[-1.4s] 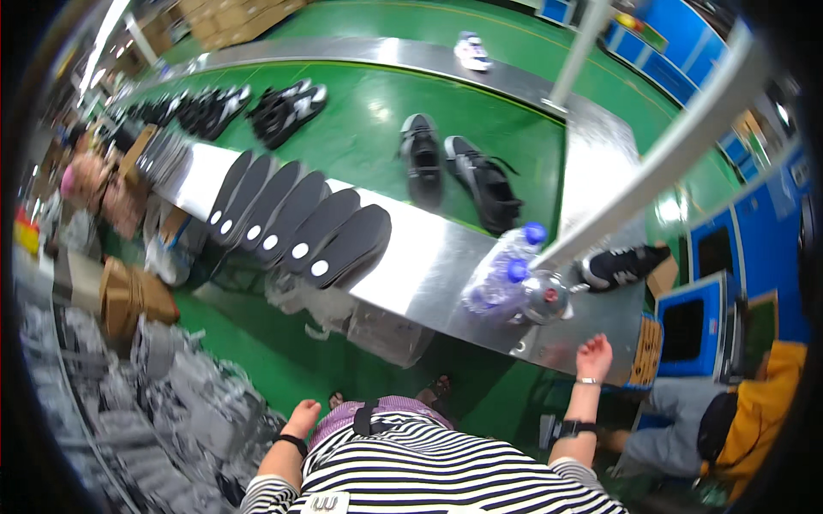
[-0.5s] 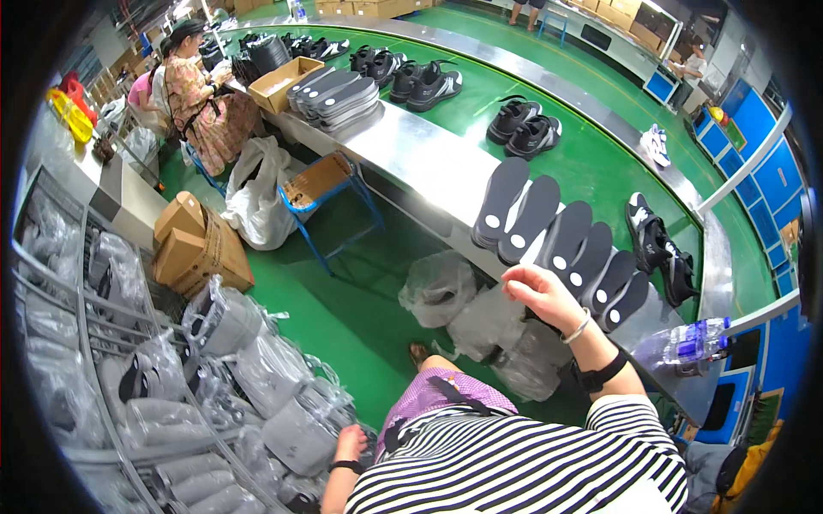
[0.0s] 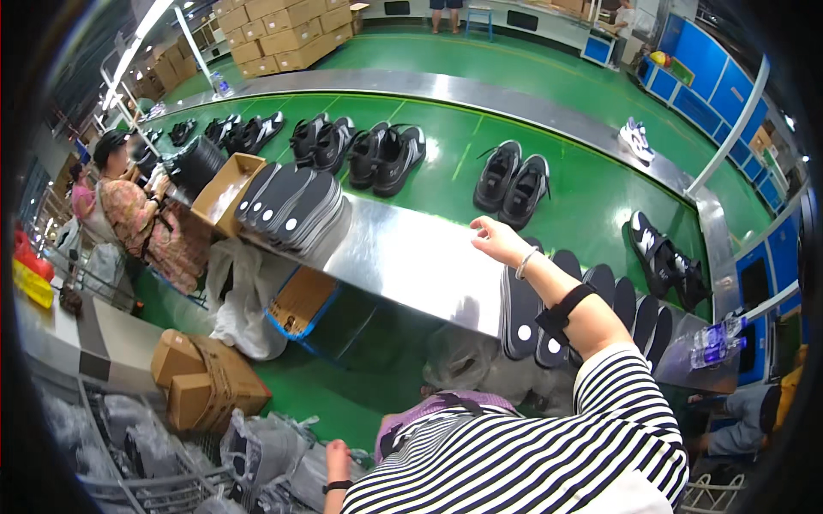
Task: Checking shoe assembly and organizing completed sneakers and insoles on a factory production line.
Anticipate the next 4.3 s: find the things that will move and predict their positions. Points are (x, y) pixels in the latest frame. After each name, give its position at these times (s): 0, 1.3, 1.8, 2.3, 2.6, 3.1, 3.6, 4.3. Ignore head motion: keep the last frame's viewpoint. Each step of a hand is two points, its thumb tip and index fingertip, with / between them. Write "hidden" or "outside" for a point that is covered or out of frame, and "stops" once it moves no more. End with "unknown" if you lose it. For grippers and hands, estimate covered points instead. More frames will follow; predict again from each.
black and grey sneaker (left foot): (496, 176) (457, 177) (421, 226) (418, 231) (410, 238) (412, 230) (415, 231) (416, 224)
black and grey sneaker (right foot): (525, 191) (493, 208) (463, 243) (477, 224) stops
black insole with white sticker: (521, 308) (521, 308) (521, 308) (531, 271) (447, 219) (416, 238) hidden hidden
left hand: (342, 443)/(345, 446) (374, 279)/(368, 252) (409, 257)/(404, 224) (429, 226)/(428, 220) (422, 213)/(421, 220) (426, 215)/(425, 221) (434, 221)/(434, 224) (439, 218)/(437, 223)
right hand: (471, 246)/(469, 229) (456, 198)/(468, 201) (442, 272)/(456, 271) (521, 301)/(537, 297) (471, 261)/(479, 261) (410, 263)/(422, 262) (423, 271)/(427, 272) (448, 287)/(454, 286)

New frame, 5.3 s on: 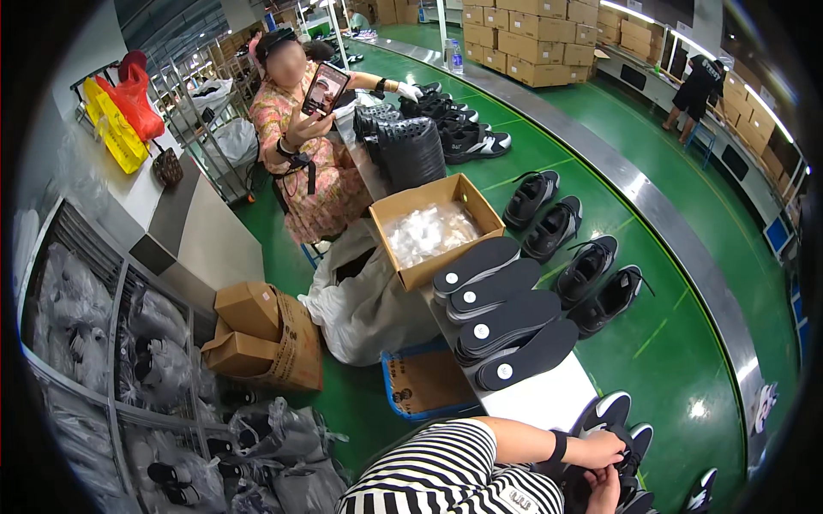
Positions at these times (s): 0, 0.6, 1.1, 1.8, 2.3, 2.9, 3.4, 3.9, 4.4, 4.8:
black and grey sneaker (left foot): (599, 427) (598, 426) (597, 425) (601, 422) (601, 420) (605, 417) (602, 423) (583, 425) (582, 418) (582, 418)
left hand: (619, 458)/(613, 455) (618, 456)/(610, 454) (620, 450)/(610, 451) (611, 453)/(616, 448) (611, 448)/(611, 447) (614, 448)/(616, 445) (611, 451)/(615, 447) (586, 469)/(588, 462) (434, 238)/(436, 233) (445, 251)/(444, 240)
right hand: (612, 464)/(604, 455) (615, 459)/(604, 454) (617, 452)/(606, 448) (619, 451)/(613, 449) (612, 455)/(608, 450) (606, 467)/(597, 466) (607, 475)/(597, 478) (583, 467)/(578, 470) (558, 473)/(573, 465) (570, 487)/(584, 481)

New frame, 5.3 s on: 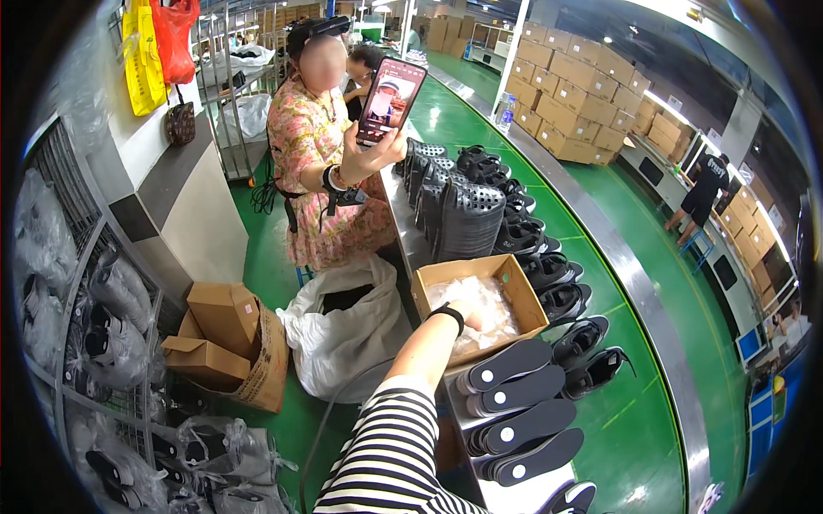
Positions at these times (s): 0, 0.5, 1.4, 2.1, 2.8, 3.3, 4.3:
black and grey sneaker (left foot): (574, 500) (574, 500) (574, 500) (574, 500) (574, 500) outside (577, 498)
left hand: (483, 315)/(473, 290) (466, 359)/(457, 352) (524, 439)/(561, 342) outside unknown

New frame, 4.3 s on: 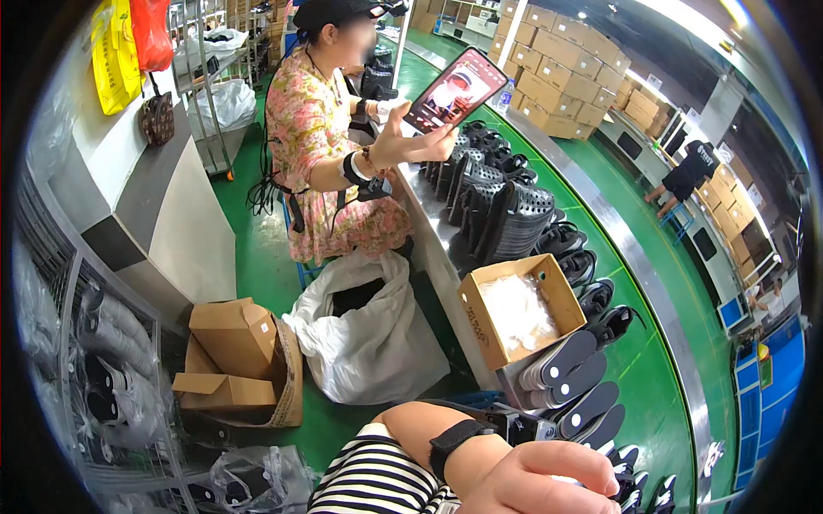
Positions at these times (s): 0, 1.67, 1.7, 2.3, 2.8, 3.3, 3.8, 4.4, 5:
black and grey sneaker (left foot): (622, 463) (620, 467) (620, 467) (618, 469) (621, 463) (619, 466) (619, 466) (607, 479) (604, 480)
left hand: outside (609, 470)/(622, 469) (610, 468)/(622, 467) outside outside outside outside outside (644, 442)/(651, 429)
right hand: (597, 502)/(603, 506) (595, 503)/(604, 506) (596, 503)/(604, 506) (597, 501)/(605, 505) (596, 503)/(604, 507) (597, 502)/(603, 506) (596, 503)/(604, 506) (597, 501)/(605, 504) (581, 503)/(584, 508)

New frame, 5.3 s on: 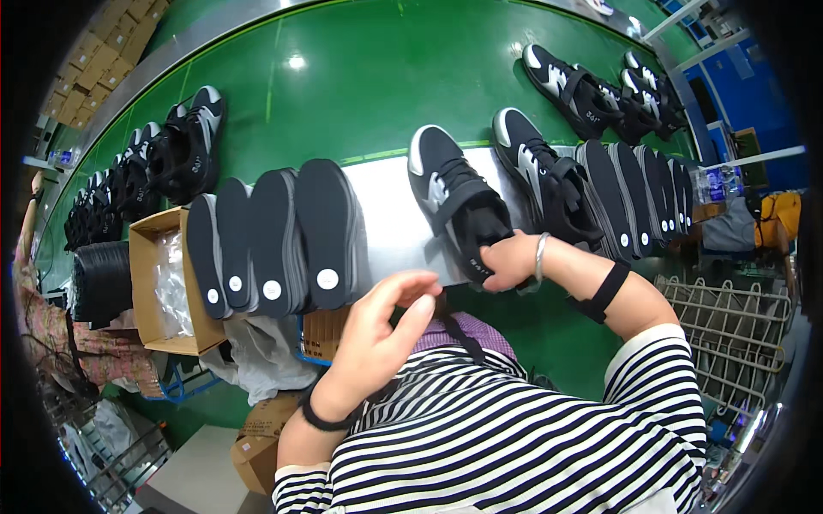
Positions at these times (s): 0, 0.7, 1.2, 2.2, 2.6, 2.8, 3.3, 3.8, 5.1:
black and grey sneaker (left foot): (460, 206) (462, 207) (457, 206) (422, 180) stops
black and grey sneaker (right foot): (545, 180) (557, 168) (556, 173) (515, 169) (513, 181) (515, 185) (517, 183) (510, 182) (506, 177)
black insole with white sticker: hidden (482, 236) (470, 233) (416, 207) (416, 207) (416, 207) (416, 207) hidden hidden
black insole with white sticker: (634, 195) (634, 195) (634, 195) (634, 195) (624, 178) (625, 173) (633, 151) (588, 220) hidden
left hand: (424, 302)/(432, 280) (485, 195)/(469, 193) (460, 161)/(442, 176) (530, 187)/(535, 171) (522, 180)/(532, 159) (522, 172)/(523, 154) (527, 162)/(524, 146) (533, 155)/(523, 145) (534, 164)/(525, 148)
right hand: (487, 288)/(495, 263) (577, 232)/(578, 215) (552, 243)/(554, 227) (540, 261)/(544, 243) (620, 197)/(630, 188) (619, 192)/(630, 185) (640, 177)/(638, 176) (607, 219)/(600, 216) (534, 212)/(530, 210)

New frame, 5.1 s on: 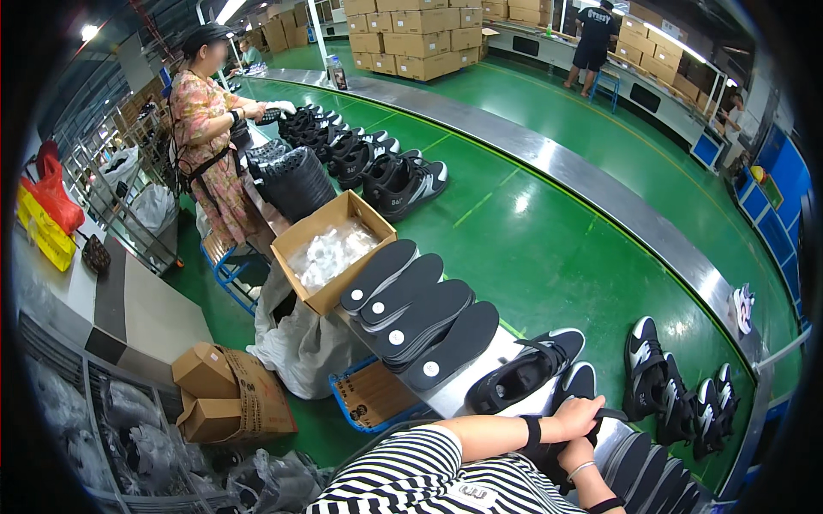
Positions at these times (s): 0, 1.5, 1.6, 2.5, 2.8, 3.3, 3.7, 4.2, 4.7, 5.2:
small white packet: hidden hidden hidden hidden hidden hidden hidden hidden (327, 235) (483, 352)
left hand: (593, 419)/(597, 405) (589, 422)/(595, 407) (589, 423)/(595, 408) (587, 429)/(591, 417) (585, 436)/(589, 426) (587, 427)/(588, 421) (601, 434)/(607, 410) (577, 428)/(581, 426) (337, 245)/(336, 239) (484, 354)/(488, 339)
right hand: (563, 451)/(563, 449) (540, 463)/(561, 436) (540, 463)/(564, 434) (583, 436)/(576, 434) (576, 415)/(568, 414) (586, 434)/(581, 436) (595, 462)/(592, 453) (571, 474)/(575, 466) (551, 482)/(553, 474) (548, 474)/(550, 471)

